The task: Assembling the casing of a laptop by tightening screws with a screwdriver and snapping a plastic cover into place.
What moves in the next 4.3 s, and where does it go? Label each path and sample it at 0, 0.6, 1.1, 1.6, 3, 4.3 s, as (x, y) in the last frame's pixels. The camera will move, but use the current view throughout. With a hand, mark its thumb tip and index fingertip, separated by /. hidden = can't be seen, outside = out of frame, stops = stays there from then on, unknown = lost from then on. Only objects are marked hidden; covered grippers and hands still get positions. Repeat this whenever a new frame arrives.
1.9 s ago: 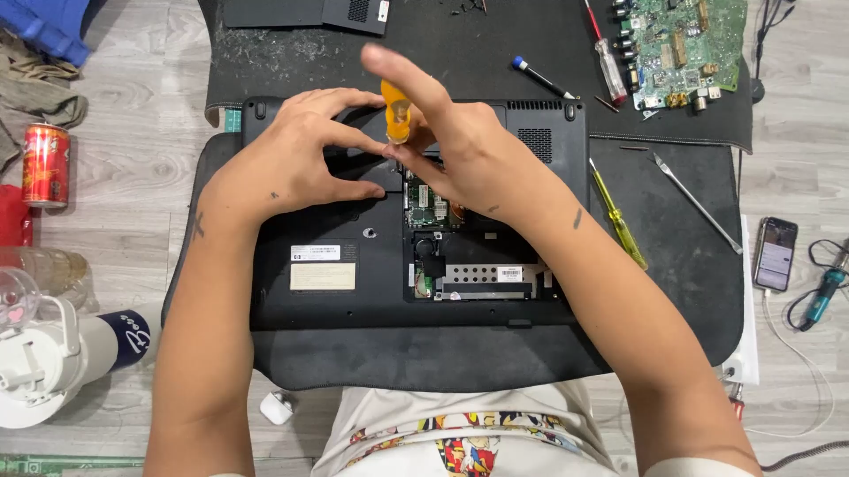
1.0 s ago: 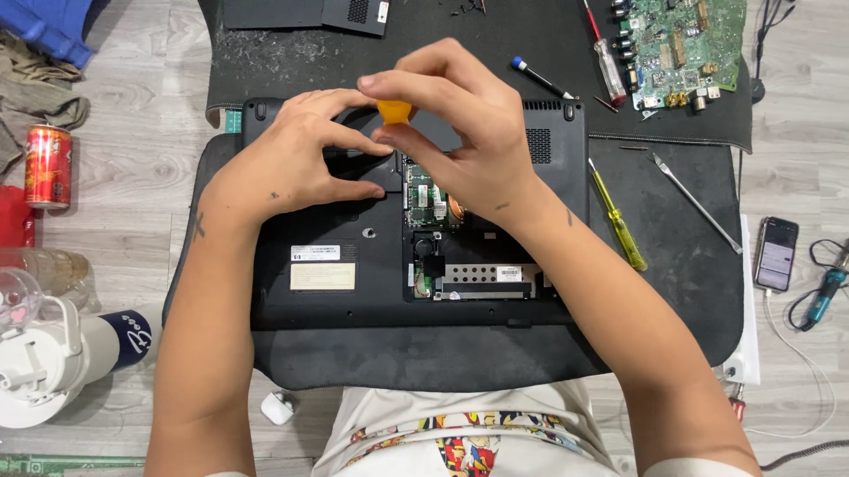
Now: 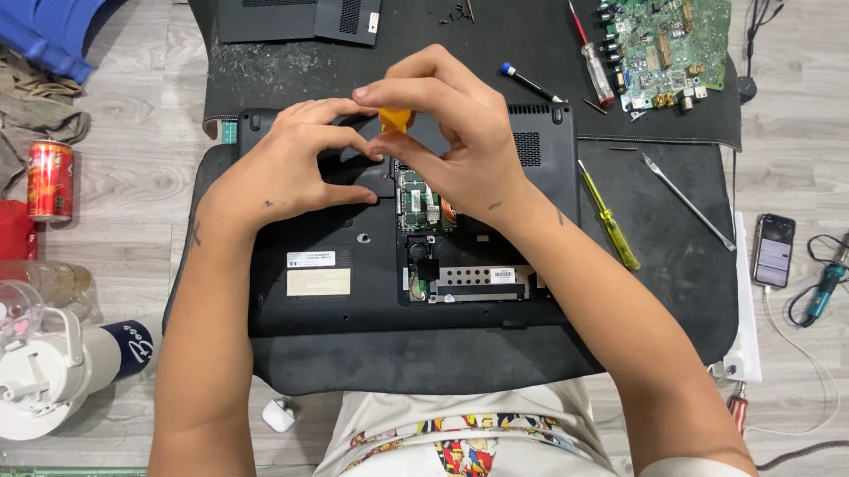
orange-handled screwdriver: (394, 121) (379, 121) (374, 125) (386, 129) (375, 119) (383, 122)
left hand: (372, 201)/(374, 165) (374, 202)/(374, 165) (375, 202)/(376, 163) (376, 200)/(370, 168) (375, 197)/(378, 123) (424, 243)/(362, 162)
right hand: (369, 130)/(365, 95) (388, 120)/(348, 81) (378, 115)/(342, 101) (361, 139)/(359, 104) (384, 122)/(341, 74) (380, 128)/(351, 93)

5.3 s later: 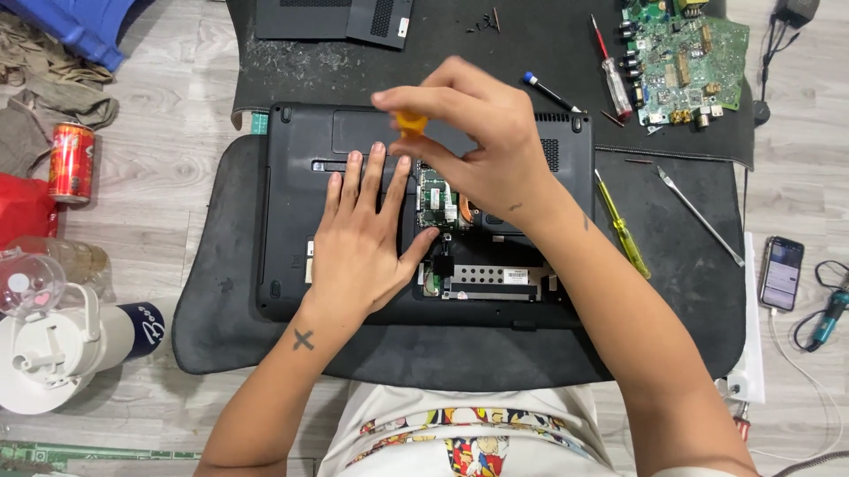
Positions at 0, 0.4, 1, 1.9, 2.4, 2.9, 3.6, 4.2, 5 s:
orange-handled screwdriver: (411, 125) (415, 128) (412, 124) (410, 130) (412, 113) (414, 118) (404, 129) (410, 128) (387, 140)
left hand: (435, 227)/(405, 158) (433, 223)/(403, 160) (430, 220)/(404, 157) (431, 222)/(404, 160) (431, 221)/(404, 157) (432, 220)/(403, 158) (430, 220)/(403, 158) (423, 225)/(409, 185) (418, 223)/(410, 187)
right hand: (387, 137)/(381, 98) (382, 145)/(385, 103) (418, 127)/(385, 85) (383, 143)/(384, 103) (399, 124)/(393, 77) (415, 118)/(385, 78) (390, 131)/(371, 111) (409, 132)/(371, 113) (390, 159)/(374, 120)

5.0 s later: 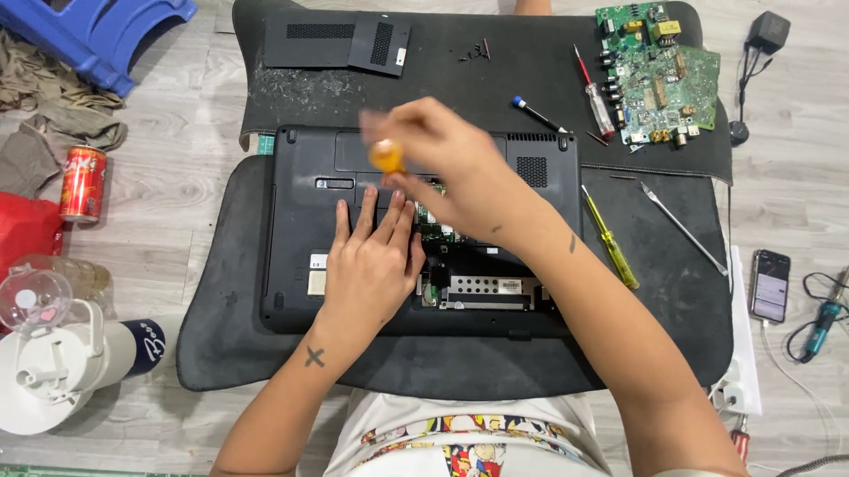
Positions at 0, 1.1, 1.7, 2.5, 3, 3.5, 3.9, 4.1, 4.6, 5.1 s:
orange-handled screwdriver: (389, 159) hidden hidden (105, 199) (382, 162) (443, 116) (419, 132) (415, 142) (414, 118) (418, 118)
left hand: (417, 237)/(409, 202) (238, 221)/(240, 204) (212, 229)/(207, 214) (76, 188)/(108, 186) (404, 173)/(384, 155) (405, 200)/(374, 126) (397, 199)/(374, 127) (391, 202)/(371, 121) (437, 128)/(437, 94) (423, 135)/(433, 58)
right hand: (391, 175)/(377, 141) (393, 208)/(374, 192) (396, 204)/(376, 191) (425, 137)/(400, 134) (403, 166)/(404, 144) (419, 149)/(425, 100) (399, 167)/(401, 122) (403, 171)/(405, 134) (410, 147)/(397, 126) (396, 160)/(410, 140)

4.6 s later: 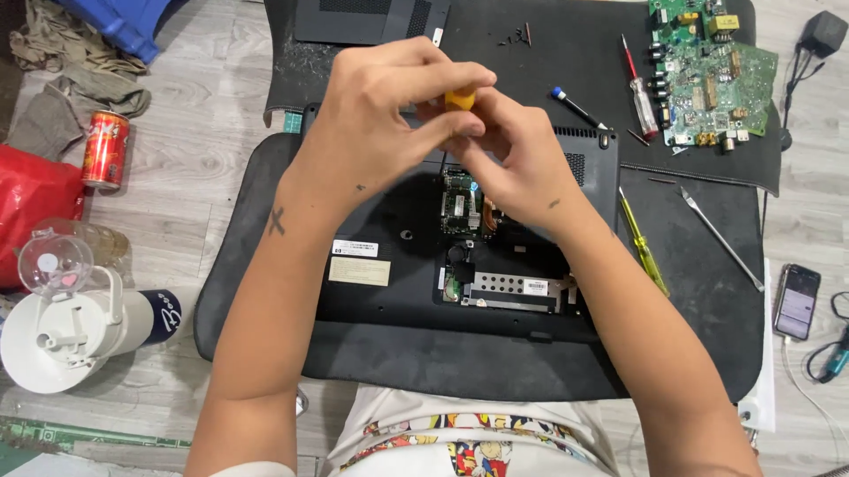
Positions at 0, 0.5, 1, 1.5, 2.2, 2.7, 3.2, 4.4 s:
orange-handled screwdriver: (459, 103) (464, 104) (800, 37) (794, 61) (525, 179) (514, 191) (504, 200) (493, 207)
small black vented cover with white sticker: (417, 20) (417, 20) (423, 22) (418, 17) (480, 178) (485, 200) (477, 201) (474, 201)
left hand: (483, 116)/(489, 80) (468, 123)/(491, 39) (408, 38)/outside (407, 55)/(406, 12) (470, 220)/(486, 138) (456, 171)/(479, 131) (438, 158)/(447, 132) (446, 195)/(450, 164)
right hand: (450, 134)/(437, 111) (436, 147)/(451, 126) (816, 17)/(791, 19) (812, 41)/(785, 46) (493, 232)/(523, 177) (501, 242)/(522, 194) (501, 249)/(516, 207) (488, 245)/(502, 207)

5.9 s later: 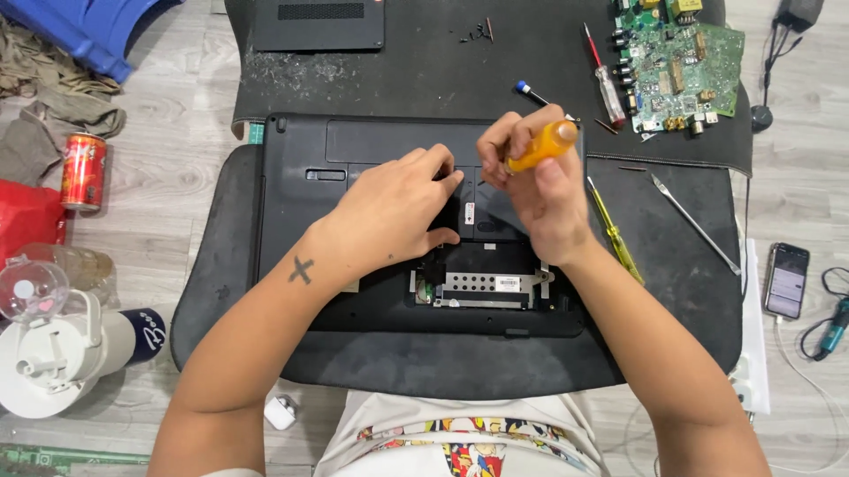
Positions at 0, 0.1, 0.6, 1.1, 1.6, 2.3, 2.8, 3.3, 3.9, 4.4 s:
orange-handled screwdriver: (531, 152) (529, 147) (520, 141) (480, 124) (477, 132) (484, 132) (488, 136) (478, 139) (496, 131) (481, 156)
left hand: (450, 242)/(448, 190) (447, 243)/(445, 189) (441, 243)/(438, 194) (451, 240)/(438, 190) (452, 241)/(444, 188) (452, 240)/(459, 174) stops
right hand: (548, 161)/(520, 154) (544, 157)/(516, 146) (524, 153)/(509, 141) (456, 140)/(448, 87) (488, 124)/(453, 82) (497, 126)/(467, 79) (465, 133)/(472, 105) (485, 134)/(463, 96) (486, 136)/(489, 91) (472, 163)/(468, 118)

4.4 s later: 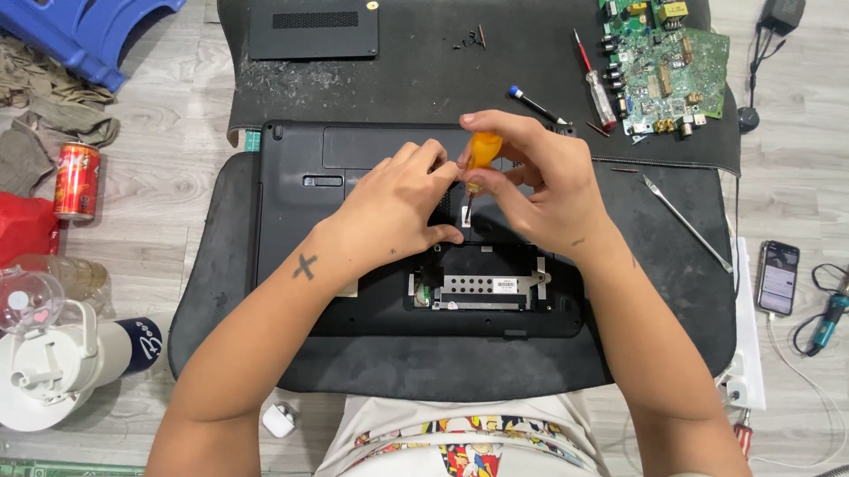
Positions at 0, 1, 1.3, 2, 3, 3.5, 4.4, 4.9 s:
orange-handled screwdriver: (480, 159) (493, 185) stops
right hand: (472, 166)/(468, 122) (467, 194)/(476, 158) (478, 185)/(469, 159) (478, 180)/(468, 155) (504, 183)/(464, 149) (479, 182)/(470, 158) (496, 183)/(464, 151) (473, 190)/(466, 169)

